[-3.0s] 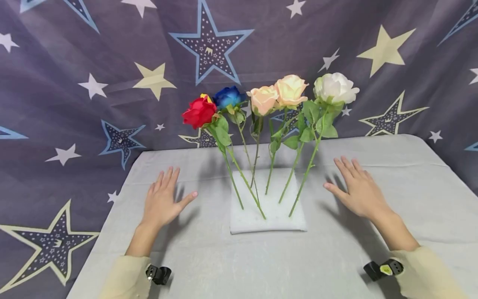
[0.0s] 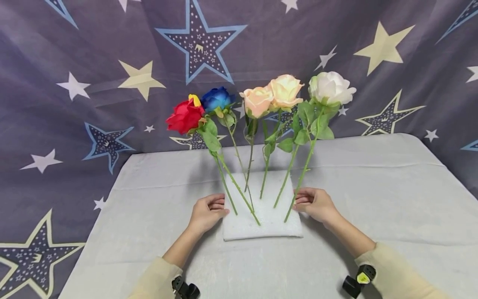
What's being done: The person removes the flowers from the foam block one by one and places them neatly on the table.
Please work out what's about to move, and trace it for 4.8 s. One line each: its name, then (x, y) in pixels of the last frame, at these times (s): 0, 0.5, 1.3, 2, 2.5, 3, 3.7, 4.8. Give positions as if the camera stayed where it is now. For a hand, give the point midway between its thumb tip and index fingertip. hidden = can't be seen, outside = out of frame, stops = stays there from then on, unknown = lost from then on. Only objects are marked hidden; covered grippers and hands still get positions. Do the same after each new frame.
white foam block: (262, 207) (257, 206) (245, 207) (232, 211) (218, 211) (209, 210) (201, 208) (201, 208)
white rose: (314, 141) (307, 141) (293, 143) (275, 146) (260, 147) (247, 147) (237, 146) (238, 146)
pale green rose: (298, 145) (291, 145) (277, 147) (263, 150) (249, 151) (238, 150) (229, 150) (228, 149)
left hand: (222, 203) (218, 203) (206, 204) (194, 206) (181, 207) (172, 206) (164, 205) (167, 208)
right hand: (289, 200) (284, 199) (272, 200) (261, 203) (247, 204) (239, 203) (231, 202) (239, 199)

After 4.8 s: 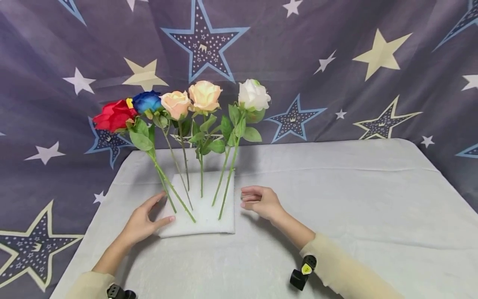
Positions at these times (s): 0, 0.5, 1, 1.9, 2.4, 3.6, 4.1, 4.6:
white rose: (238, 145) (238, 145) (238, 145) (238, 145) (238, 145) (236, 145) (235, 145) (227, 148)
left hand: (166, 204) (170, 206) (176, 207) stops
right hand: (237, 197) (247, 194) (250, 188) (237, 180) (230, 177) (219, 180) (218, 183) (212, 183)

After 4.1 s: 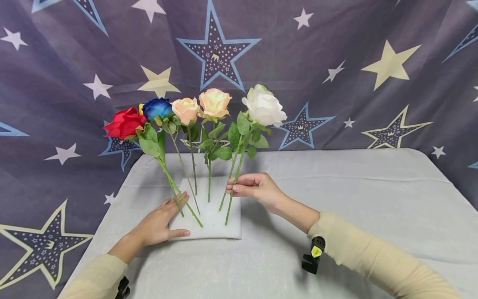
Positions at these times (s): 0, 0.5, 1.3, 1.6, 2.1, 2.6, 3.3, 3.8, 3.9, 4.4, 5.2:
white rose: (243, 150) (236, 153) (219, 154) (219, 154) (222, 156) (235, 163) (261, 169) (291, 176) (297, 177) (324, 184) (351, 185)
right hand: (227, 187) (221, 187) (213, 186) (213, 186) (216, 186) (232, 187) (259, 198) (284, 197) (291, 196) (318, 196) (345, 194)

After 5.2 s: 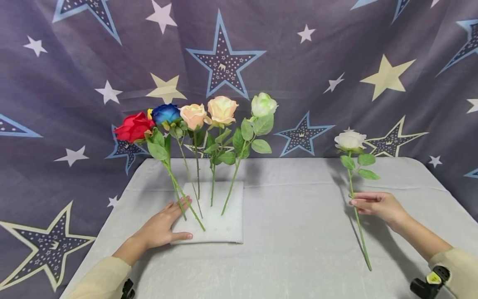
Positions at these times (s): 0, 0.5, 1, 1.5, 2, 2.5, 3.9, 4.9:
white rose: (352, 190) (359, 194) (366, 199) stops
right hand: (346, 199) (350, 200) (358, 203) (359, 203) (359, 203) (355, 193) (262, 172) (234, 173)

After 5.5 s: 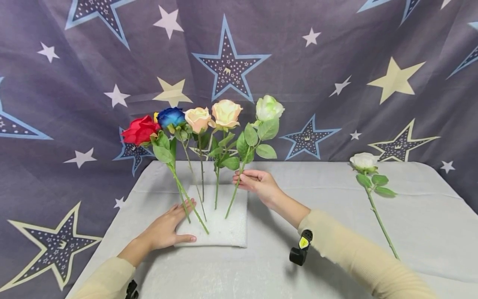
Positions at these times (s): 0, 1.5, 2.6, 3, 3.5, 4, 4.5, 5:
pale green rose: (247, 155) (224, 156) (229, 147) (248, 145) (275, 152) (286, 165) (292, 179) (310, 185)
right hand: (234, 175) (218, 182) (221, 176) (240, 175) (268, 178) (282, 183) (290, 193) (308, 195)

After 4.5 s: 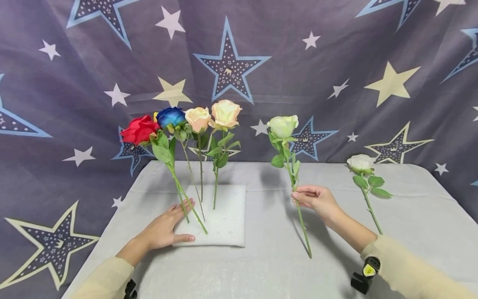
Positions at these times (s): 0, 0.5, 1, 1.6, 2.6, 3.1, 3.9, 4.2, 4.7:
pale green rose: (292, 179) (310, 182) (336, 182) (353, 186) (350, 200) (345, 193) stops
right hand: (289, 193) (307, 195) (327, 196) (341, 198) (350, 210) (355, 204) (320, 184) (298, 181) (266, 176)

